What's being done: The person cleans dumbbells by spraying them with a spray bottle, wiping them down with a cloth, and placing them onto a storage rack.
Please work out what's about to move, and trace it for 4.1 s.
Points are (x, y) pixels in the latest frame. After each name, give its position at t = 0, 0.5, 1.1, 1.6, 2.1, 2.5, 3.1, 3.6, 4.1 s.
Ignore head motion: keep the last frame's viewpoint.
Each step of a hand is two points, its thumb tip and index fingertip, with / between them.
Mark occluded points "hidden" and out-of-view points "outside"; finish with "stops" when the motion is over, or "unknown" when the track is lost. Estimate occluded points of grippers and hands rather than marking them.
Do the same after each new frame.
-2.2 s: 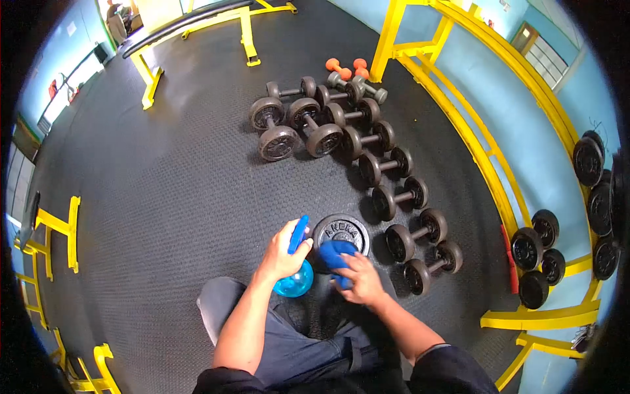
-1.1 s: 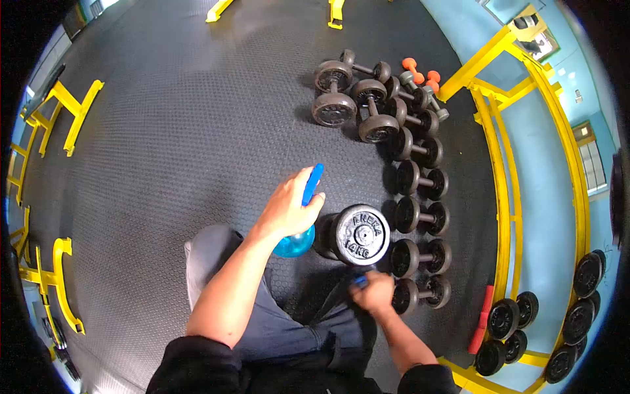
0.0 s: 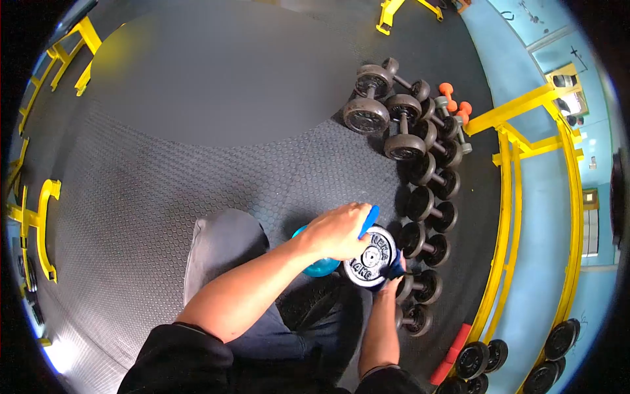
blue spray bottle: (323, 256) (327, 244) (321, 240) (326, 220) (305, 213) (302, 198) (279, 192) (286, 202) (286, 202)
blue cleaning cloth: (396, 267) (385, 267) (368, 268) (350, 202) (323, 212) (312, 200) (307, 206) stops
black 14 kg dumbbell: (366, 257) (366, 257) (366, 257) (366, 257) (362, 256) (366, 255) (361, 249) stops
left hand: (364, 235)/(366, 208) (362, 213)/(358, 180) (360, 232)/(364, 193) (359, 216)/(355, 193) (337, 210)/(331, 186) (312, 204)/(312, 182) (299, 195)/(287, 160) (318, 294)/(306, 247) (356, 228)/(320, 256)
right hand: (403, 253)/(391, 244) (338, 231)/(348, 226) (380, 280)/(381, 272) (358, 220)/(372, 217) (379, 248)/(396, 243) (380, 244)/(396, 245) (378, 234)/(392, 236) (376, 236)/(390, 236) (365, 232)/(371, 238)

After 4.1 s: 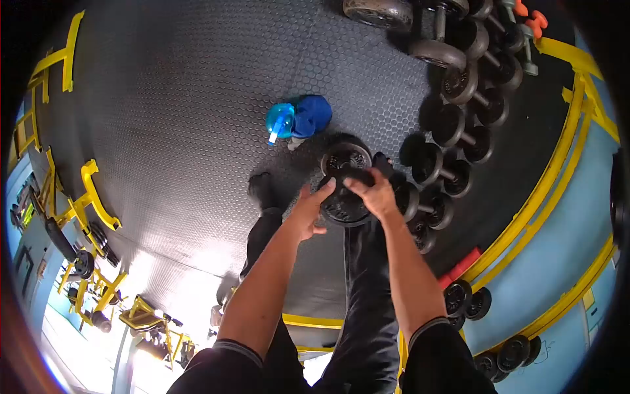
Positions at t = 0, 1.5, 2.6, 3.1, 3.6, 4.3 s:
black 14 kg dumbbell: (346, 184) (363, 392) hidden (418, 361) (487, 316) (495, 288)
left hand: (332, 182)/(308, 191) (261, 390)/(239, 352) (477, 377)/(490, 351) (538, 338)/(544, 310) (517, 343)/(526, 322) (488, 315)/(482, 292)
right hand: (347, 182)/(366, 173) outside/(372, 393) unknown

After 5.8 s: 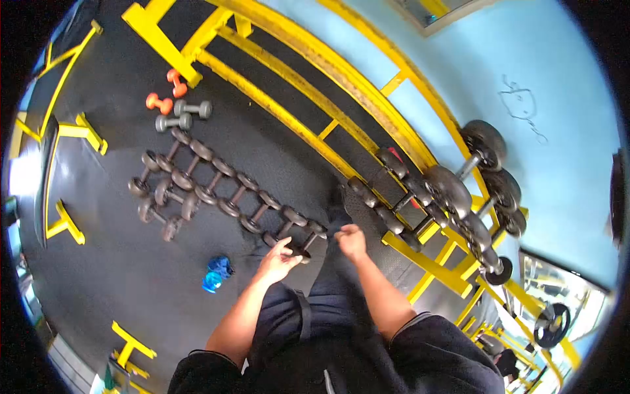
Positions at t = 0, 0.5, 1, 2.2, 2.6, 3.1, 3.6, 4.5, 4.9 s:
black 16 kg dumbbell: (159, 219) (159, 219) (159, 219) (159, 219) (159, 219) (159, 222) (198, 266) (253, 275) (246, 268)
left hand: (300, 261)/(288, 240) (222, 302)/(215, 287) (260, 345)/(251, 330) (185, 300)/(182, 290) (169, 251)/(157, 240) (167, 239)/(163, 229) (191, 283)/(195, 274) (248, 286)/(249, 275) (239, 268)/(242, 255)
right hand: (337, 235)/(343, 229) (290, 279)/(294, 270) (336, 329)/(334, 328) (192, 300)/(194, 281) (184, 283)/(186, 272) (207, 321)/(211, 315) (220, 321)/(223, 318) (253, 331)/(255, 326) (246, 339)/(249, 329)

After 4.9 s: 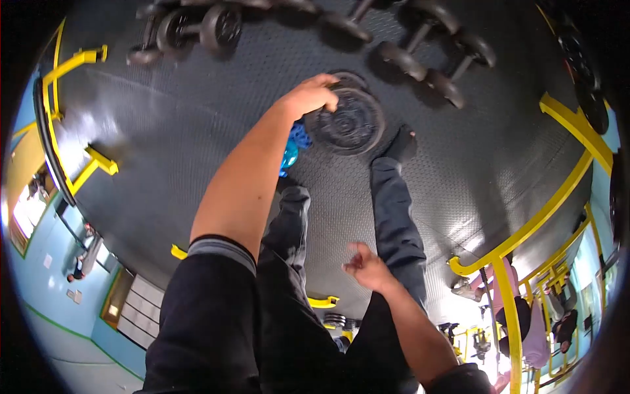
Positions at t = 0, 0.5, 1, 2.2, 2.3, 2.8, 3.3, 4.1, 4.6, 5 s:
blue spray bottle: (288, 156) (288, 156) (276, 148) (356, 229) (346, 230) (317, 208) (311, 198) (244, 146) (276, 212) (251, 224)
blue cleaning cloth: (299, 135) (287, 123) (328, 207) (417, 187) (394, 152) (340, 83) (383, 148) (340, 111) (378, 146) (372, 145)
left hand: (330, 107)/(334, 84) (265, 192)/(249, 170) (269, 154)/(260, 151) (358, 215)/(351, 195) (345, 218)/(337, 196) (298, 190)/(289, 172) (286, 182)/(275, 164) (210, 143)/(192, 121) (267, 228)/(244, 207) (239, 247)/(210, 220)
right hand: (344, 269)/(351, 246) (291, 138)/(288, 113) (331, 219)/(339, 221) (423, 208)/(434, 177) (395, 182)/(409, 152) (315, 107)/(334, 81) (377, 160)/(376, 145) (306, 142)/(312, 103) (362, 167)/(367, 165) (377, 139)/(385, 116)

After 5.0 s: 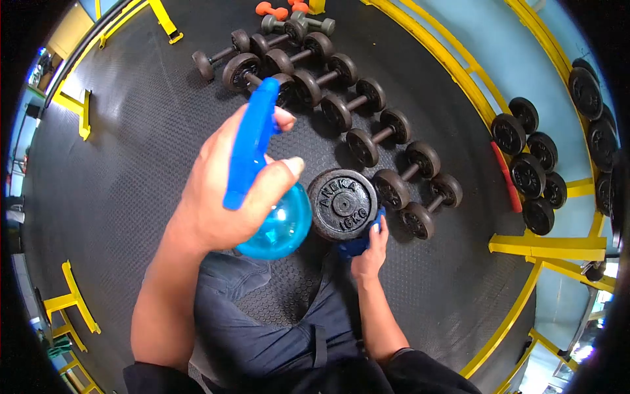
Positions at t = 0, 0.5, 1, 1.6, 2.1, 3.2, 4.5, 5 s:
blue spray bottle: (269, 197) (262, 169) (261, 180) (267, 175) (274, 160) (265, 195) stops
blue cleaning cloth: (361, 239) (337, 240) (317, 241) (379, 200) (389, 206) (371, 203) hidden (316, 210)
black 16 kg dumbbell: (342, 205) (342, 205) (342, 205) (342, 205) (342, 205) (339, 206) (338, 216) (328, 214)
left hand: (288, 165)/(281, 117) (261, 117)/(247, 76) (274, 131)/(262, 89) (286, 144)/(287, 107) (291, 146)/(277, 123) (279, 200)/(248, 173) (329, 200)/(326, 190) (287, 212)/(301, 216)
right hand: (375, 226)/(381, 214) (300, 178)/(310, 178) (328, 267)/(329, 259) (384, 194)/(381, 186) (387, 202)/(391, 199) (347, 208)/(379, 185) (329, 208)/(323, 208) (325, 205)/(330, 202)

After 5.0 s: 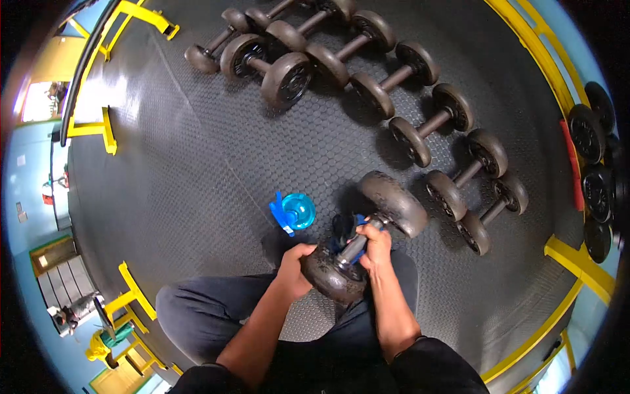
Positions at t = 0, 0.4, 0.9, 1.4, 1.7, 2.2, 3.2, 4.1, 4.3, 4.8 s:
blue spray bottle: (294, 212) (294, 212) (294, 212) (294, 212) (294, 212) (278, 200) (319, 193) (350, 211) (356, 196) (358, 194)
blue cleaning cloth: (348, 233) hidden hidden hidden hidden hidden (391, 214) (425, 237) (367, 207) hidden
black 16 kg dumbbell: (361, 241) (386, 227) (372, 239) (368, 235) (371, 234) (352, 253) (352, 253) (368, 265) (364, 264) (369, 267)
left hand: (311, 245)/(330, 245) (340, 206)/(345, 211) (324, 222)/(334, 226) (305, 250)/(305, 249) (317, 238)/(274, 218) (270, 203)/(262, 204) (338, 204)/(319, 198) (366, 226)/(352, 209) (376, 216)/(362, 201) (376, 210)/(359, 196)
right hand: (359, 228)/(366, 220) (382, 245)/(388, 231) (372, 247)/(376, 234) (381, 239)/(387, 226) (363, 251)/(367, 232) (320, 249)/(318, 233) (383, 235)/(393, 210) (427, 236)/(430, 228) (369, 229)/(372, 209) (351, 256)/(366, 243)

